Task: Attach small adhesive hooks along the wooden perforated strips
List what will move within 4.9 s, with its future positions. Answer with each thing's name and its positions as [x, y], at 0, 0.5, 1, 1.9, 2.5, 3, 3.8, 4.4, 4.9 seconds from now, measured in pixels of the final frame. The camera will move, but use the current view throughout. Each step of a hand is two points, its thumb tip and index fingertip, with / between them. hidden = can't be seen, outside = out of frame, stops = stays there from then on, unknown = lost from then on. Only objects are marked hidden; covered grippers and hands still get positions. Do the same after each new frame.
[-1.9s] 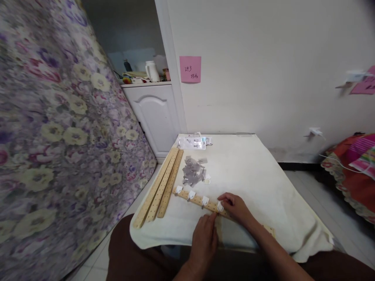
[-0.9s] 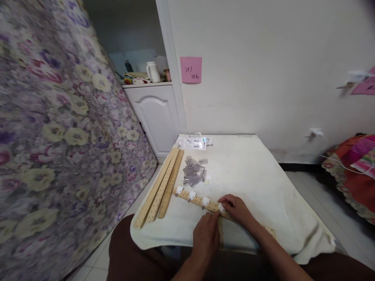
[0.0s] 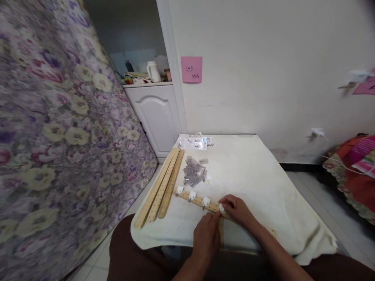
small white adhesive hook: hidden hidden hidden [211, 183] [214, 183] [210, 182] [225, 208] [230, 217] [228, 220]
left hand: [214, 230]/[220, 213] [214, 230]/[220, 213] [213, 230]/[220, 213] [210, 232]/[216, 229] [210, 233]/[215, 231] [210, 235]/[216, 230] [213, 212]/[214, 203] [228, 218]/[228, 213] [230, 219]/[228, 215]
right hand: [225, 205]/[220, 204] [224, 209]/[220, 204] [223, 209]/[221, 206] [213, 186]/[212, 184] [218, 185]/[218, 186] [212, 184]/[211, 182] [235, 211]/[234, 215] [233, 216]/[233, 215] [230, 216]/[229, 220]

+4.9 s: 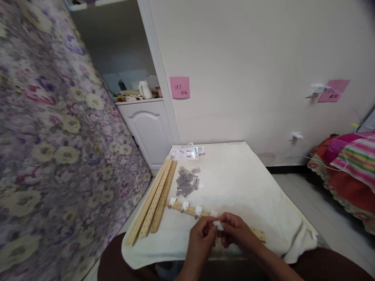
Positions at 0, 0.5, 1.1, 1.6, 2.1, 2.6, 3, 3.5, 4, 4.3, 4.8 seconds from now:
small white adhesive hook: [218, 226] [223, 230] [233, 221] stops
left hand: [219, 225]/[218, 222] [231, 237]/[228, 234] [229, 248]/[234, 244] [226, 247]/[232, 246] [225, 246]/[231, 241] [226, 241]/[231, 225] stops
right hand: [218, 222]/[220, 226] [224, 224]/[227, 229] [236, 218]/[234, 219] [235, 216]/[234, 219] [236, 218]/[234, 220] [235, 217]/[234, 220] [236, 218]/[235, 221] [236, 217]/[235, 220] [236, 217]/[235, 221] [236, 217]/[235, 220] [237, 223]/[234, 219]

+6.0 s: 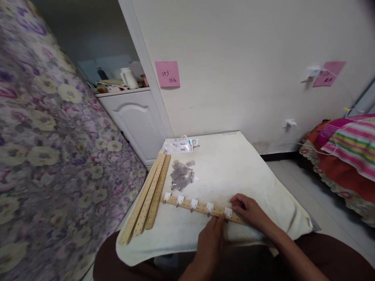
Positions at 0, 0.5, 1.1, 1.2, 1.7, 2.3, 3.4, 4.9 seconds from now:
small white adhesive hook: [196, 179] [196, 179] [199, 180] [199, 180] [201, 182] [240, 193] [250, 215] [248, 216]
left hand: [219, 235]/[225, 215] [212, 219]/[217, 216] [201, 179]/[198, 176] [201, 179]/[198, 175] [202, 179]/[199, 177] [238, 198]/[245, 193] [244, 247]/[252, 244] [240, 237]/[248, 221]
right hand: [236, 207]/[232, 204] [237, 202]/[234, 202] [242, 194]/[240, 194] [242, 192]/[241, 193] [244, 192]/[243, 193] [241, 192]/[242, 194] [252, 213]/[249, 213] [250, 213]/[246, 213]

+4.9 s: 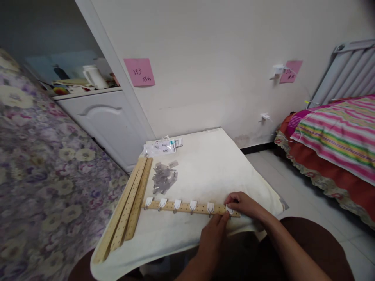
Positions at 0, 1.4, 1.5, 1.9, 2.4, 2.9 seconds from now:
left hand: [222, 231]/[229, 214] [222, 234]/[229, 214] [221, 233]/[228, 214] [221, 234]/[228, 217] [177, 242]/[176, 251] [158, 237]/[159, 244]
right hand: [230, 206]/[227, 207] [231, 212]/[226, 207] [231, 211]/[227, 206] [231, 200]/[229, 198] [227, 195]/[227, 197] [186, 211]/[188, 204]

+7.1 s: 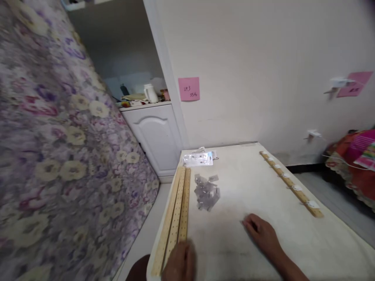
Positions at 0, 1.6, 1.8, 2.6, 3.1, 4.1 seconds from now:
plain perforated wooden strip: [185, 207] [208, 217] [233, 237] [241, 230] [244, 229] [245, 231]
right hand: [245, 221]/[250, 229] [244, 250]/[232, 242] [283, 257]/[267, 252] [291, 243]/[283, 231] [295, 237]/[288, 223] [304, 239]/[295, 223]

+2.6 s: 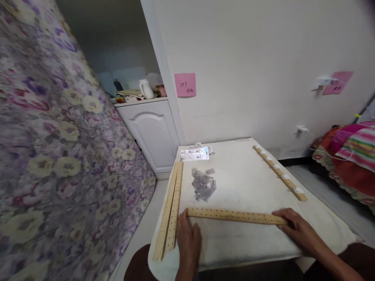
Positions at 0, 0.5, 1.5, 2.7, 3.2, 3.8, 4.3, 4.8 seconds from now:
plain perforated wooden strip: [236, 216] [238, 215] [239, 216] [245, 218] stops
small clear adhesive hook: hidden hidden hidden [212, 188] [214, 200] [206, 232] [205, 237] [204, 237]
left hand: [193, 224]/[186, 210] [193, 229]/[190, 217] [193, 230]/[191, 219] [193, 232]/[193, 221] [194, 232]/[194, 222] [203, 240]/[204, 229] [205, 245]/[204, 229] [198, 236]/[201, 230]
right hand: [279, 224]/[272, 215] [283, 219]/[277, 208] [291, 220]/[283, 207] [215, 193]/[211, 192] [217, 200]/[219, 199] [210, 228]/[207, 222] [210, 234]/[206, 229] [212, 240]/[206, 231]

